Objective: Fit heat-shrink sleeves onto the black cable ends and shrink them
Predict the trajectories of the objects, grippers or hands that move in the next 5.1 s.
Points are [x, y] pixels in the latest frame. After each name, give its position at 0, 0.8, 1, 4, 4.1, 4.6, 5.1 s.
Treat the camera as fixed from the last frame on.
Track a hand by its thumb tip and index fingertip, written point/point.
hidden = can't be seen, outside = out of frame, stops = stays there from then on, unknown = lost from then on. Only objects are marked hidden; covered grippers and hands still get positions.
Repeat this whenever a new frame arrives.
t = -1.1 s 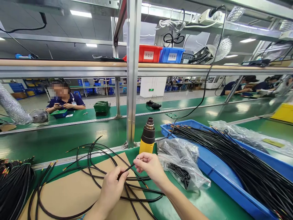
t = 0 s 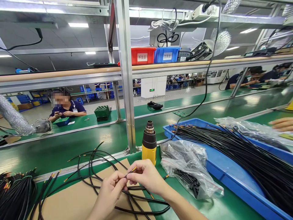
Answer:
black cable with stripped ends: [125, 177] [123, 178] [120, 176] [143, 115] [143, 115] [143, 115] [138, 119]
black heat-shrink sleeve: [129, 174] [127, 175] [126, 172] [152, 111] [152, 111] [151, 113] [148, 115]
left hand: [127, 177]/[128, 186] [123, 182]/[127, 179] [121, 179]/[124, 175] [142, 114]/[140, 122] [142, 114]/[140, 122] [142, 115]/[139, 121] [140, 120]/[140, 123]
right hand: [127, 178]/[128, 177] [125, 177]/[128, 178] [128, 170]/[130, 173] unknown

